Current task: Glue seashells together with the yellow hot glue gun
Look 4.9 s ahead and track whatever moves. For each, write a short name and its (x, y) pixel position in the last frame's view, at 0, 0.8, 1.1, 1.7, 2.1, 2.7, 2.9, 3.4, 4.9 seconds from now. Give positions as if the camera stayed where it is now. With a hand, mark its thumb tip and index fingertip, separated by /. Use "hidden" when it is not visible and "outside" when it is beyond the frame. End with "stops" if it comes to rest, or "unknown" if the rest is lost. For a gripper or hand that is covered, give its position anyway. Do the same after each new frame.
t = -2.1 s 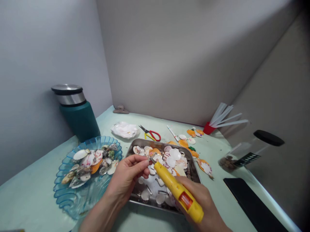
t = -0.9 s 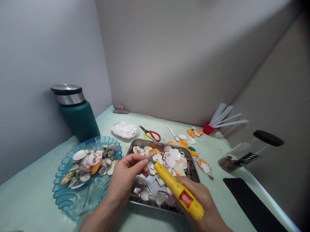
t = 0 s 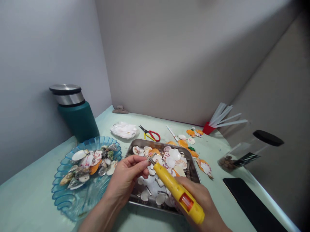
right hand: (174, 197)/(170, 188) (175, 192)/(171, 186) (174, 197)/(170, 189) (174, 197)/(170, 189) (175, 195)/(171, 187) (175, 192)/(172, 185) (174, 195)/(170, 187) (173, 199)/(169, 189) (175, 189)/(171, 183)

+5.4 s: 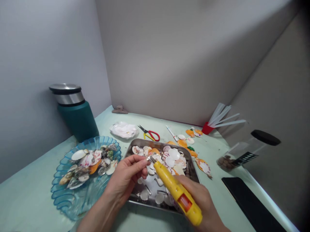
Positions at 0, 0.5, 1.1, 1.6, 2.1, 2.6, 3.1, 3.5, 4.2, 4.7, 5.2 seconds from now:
yellow hot glue gun: (177, 191) (183, 177) (179, 180) (190, 183) stops
small speckled seashell: (148, 160) (144, 155) (134, 148) (131, 147) (142, 156) (152, 162) (154, 165) (154, 165) (154, 166) (149, 160) (153, 163)
small brown-spotted seashell: hidden hidden hidden hidden (153, 169) (162, 159) (157, 161) (155, 162) (155, 163) (164, 163) (160, 164)
left hand: (150, 160)/(146, 161) (143, 158)/(140, 156) (133, 152)/(131, 150) (130, 151)/(129, 148) (141, 157)/(140, 156) (152, 163)/(149, 165) (154, 166)/(151, 169) (154, 166)/(151, 169) (154, 166)/(151, 169) (149, 162)/(148, 164) (153, 164)/(152, 169)
right hand: (174, 193)/(170, 188) (193, 187)/(181, 172) (179, 182)/(178, 178) (141, 173)/(136, 170) (154, 173)/(150, 167) (166, 162)/(162, 156) (164, 166)/(158, 160) (162, 167)/(155, 163) (161, 168)/(156, 165) (169, 165)/(166, 166) (162, 166)/(163, 170)

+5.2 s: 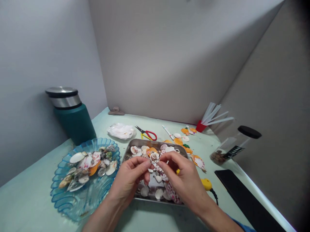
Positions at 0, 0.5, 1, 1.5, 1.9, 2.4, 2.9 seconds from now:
left hand: (152, 161)/(151, 166) (152, 161)/(151, 169) (153, 164)/(154, 161) (153, 167)/(151, 163) (152, 164)/(151, 161) (152, 163)/(150, 165) (154, 165)/(151, 161)
right hand: (161, 162)/(161, 166) (161, 165)/(157, 168) (158, 164)/(162, 169) (157, 163)/(158, 166) (156, 170)/(152, 159) (155, 171)/(154, 160) (155, 168)/(155, 160)

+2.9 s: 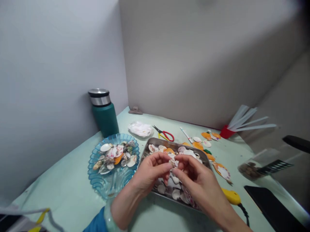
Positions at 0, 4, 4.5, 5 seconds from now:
yellow hot glue gun: (213, 186) (213, 186) (213, 186) (208, 175)
right hand: (173, 167)/(172, 160) (239, 148)/(234, 144) (213, 165)/(211, 165) (213, 181)/(208, 173)

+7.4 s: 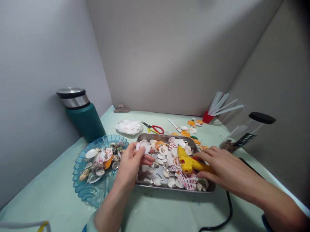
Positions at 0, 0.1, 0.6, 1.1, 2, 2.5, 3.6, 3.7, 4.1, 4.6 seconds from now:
yellow hot glue gun: (189, 163) (189, 163) (198, 139) (188, 153) stops
white scallop shell: (145, 147) (144, 146) (149, 149) (157, 153) (158, 153) (159, 155) stops
left hand: (149, 146)/(145, 147) (147, 145)/(145, 146) (151, 145)/(150, 149) (159, 151)/(158, 157) (160, 152)/(161, 155) (161, 153)/(161, 160) (162, 154)/(161, 160) (163, 154)/(162, 160) (165, 157)/(163, 159) (164, 157)/(162, 161)
right hand: (197, 172)/(193, 159) (197, 171)/(193, 162) (200, 153)/(197, 153) (185, 162)/(194, 178) (182, 163)/(184, 172) (182, 163)/(191, 177) (183, 163)/(192, 179) (183, 162)/(191, 177) stops

